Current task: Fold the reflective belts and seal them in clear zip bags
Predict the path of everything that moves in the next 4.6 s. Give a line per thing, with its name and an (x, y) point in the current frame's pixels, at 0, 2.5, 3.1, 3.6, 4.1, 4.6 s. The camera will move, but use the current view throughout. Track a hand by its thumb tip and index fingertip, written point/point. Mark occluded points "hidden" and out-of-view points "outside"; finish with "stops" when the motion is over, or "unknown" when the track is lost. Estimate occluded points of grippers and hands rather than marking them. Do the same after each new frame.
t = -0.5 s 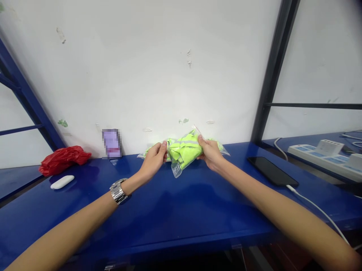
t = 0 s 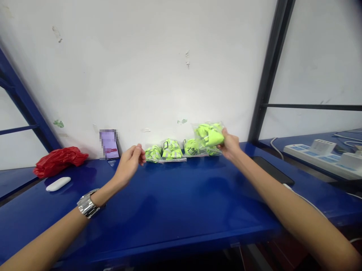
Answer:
clear zip bag with folded neon belt: (209, 135) (133, 157) (128, 157) stops
clear zip bag: (153, 154) (153, 154) (154, 154) (156, 153) (154, 165) (152, 166)
neon reflective belt with black buckle: (153, 154) (153, 154) (155, 157) (155, 159) (149, 167) (147, 169)
left hand: (143, 145)/(144, 154) (131, 164)/(137, 150) (147, 156)/(150, 155) (152, 149)/(151, 152) (168, 174)/(169, 177) (167, 175)/(167, 180)

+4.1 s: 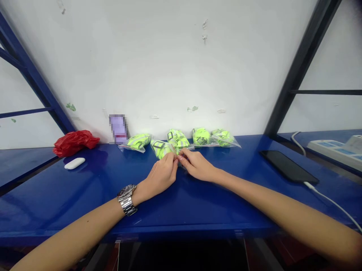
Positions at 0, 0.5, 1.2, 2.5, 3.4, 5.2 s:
clear zip bag: (163, 150) (161, 151) (171, 150) (183, 153) (172, 160) (131, 142)
neon reflective belt with black buckle: (162, 149) (160, 151) (171, 150) (182, 152) (168, 159) (191, 146)
left hand: (177, 161)/(178, 164) (177, 162)/(176, 167) (177, 164)/(177, 169) (165, 152)/(166, 153) unknown
right hand: (179, 158)/(180, 161) (181, 159)/(181, 165) (177, 167)/(178, 171) (198, 148)/(197, 150) (180, 157)/(181, 159) (235, 131)/(224, 132)

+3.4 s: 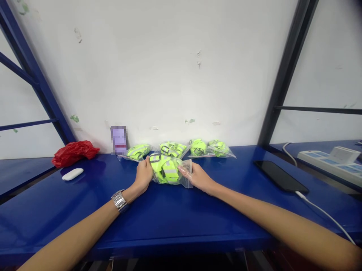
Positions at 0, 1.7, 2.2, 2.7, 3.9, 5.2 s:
clear zip bag: (171, 171) (132, 153) (129, 131) (156, 139) stops
neon reflective belt with black buckle: (167, 169) (189, 157) (180, 166) (179, 169) (189, 142) (182, 157)
right hand: (178, 168)/(179, 169) (229, 143)/(219, 144) (204, 149)/(204, 142) (194, 176)/(188, 170) (190, 139)/(186, 134) (183, 180)/(185, 173)

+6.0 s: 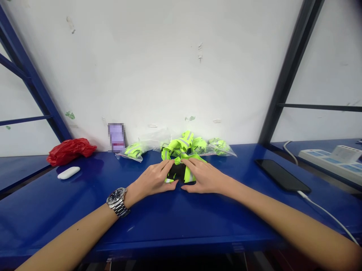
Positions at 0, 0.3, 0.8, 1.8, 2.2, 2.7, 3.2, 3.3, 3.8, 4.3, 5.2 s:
left hand: (176, 179)/(177, 163) (173, 177)/(174, 162) (175, 178)/(175, 158) (179, 185)/(181, 162) (180, 186)/(183, 163) (186, 187)/(192, 184) (190, 175)/(192, 174) (187, 173)/(191, 168) (177, 155)/(174, 149) (175, 157)/(176, 155) (185, 180)/(190, 170)
right hand: (183, 186)/(181, 164) (191, 180)/(189, 167) (193, 179)/(188, 158) (192, 185)/(184, 158) (191, 186)/(182, 161) (191, 171)/(189, 156) (189, 174)/(188, 161) (189, 174)/(187, 161) (185, 181)/(180, 166) (189, 156)/(186, 152) (190, 160)/(187, 160)

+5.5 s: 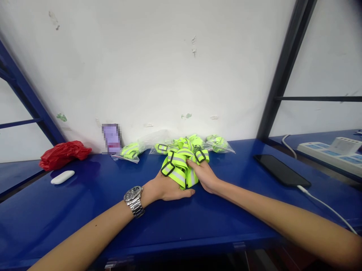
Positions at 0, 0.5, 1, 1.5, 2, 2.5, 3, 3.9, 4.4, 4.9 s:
left hand: (193, 191)/(195, 177) (195, 195)/(197, 181) (195, 195)/(195, 186) (189, 188)/(184, 175) (178, 186)/(180, 190) (175, 191)/(184, 180) (182, 191)/(186, 169) (175, 187)/(181, 173) (173, 180)/(178, 171) (171, 178)/(170, 179)
right hand: (187, 160)/(186, 156) (180, 161)/(180, 165) (173, 179)/(171, 173) (187, 169)/(181, 163) (174, 177)/(178, 178) (171, 190)/(174, 176) (179, 196)/(170, 172) (183, 185)/(178, 175) (183, 179)/(179, 174) (180, 176)/(187, 181)

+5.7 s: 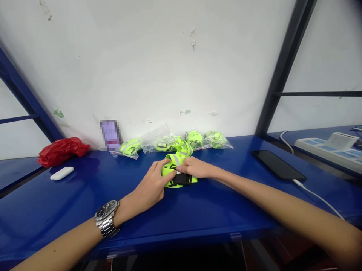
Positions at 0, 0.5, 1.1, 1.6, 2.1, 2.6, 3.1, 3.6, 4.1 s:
neon reflective belt with black buckle: (179, 166) (177, 163) (177, 160) (177, 158) (177, 161) (177, 167) (175, 173) (175, 173) (172, 171)
left hand: (167, 178)/(177, 174) (170, 181)/(176, 171) (171, 172)/(175, 167) (172, 181)/(178, 164) (164, 174)/(179, 165) (161, 176)/(178, 161) (168, 169)/(179, 164) (165, 169)/(174, 168) (173, 192)/(174, 167)
right hand: (177, 169)/(190, 172) (180, 168)/(181, 164) (179, 176)/(182, 170) (179, 172)/(184, 170) (178, 175)/(183, 171) (181, 174)/(179, 166) (174, 175)/(184, 174) (173, 174)/(186, 169) (176, 175)/(178, 169)

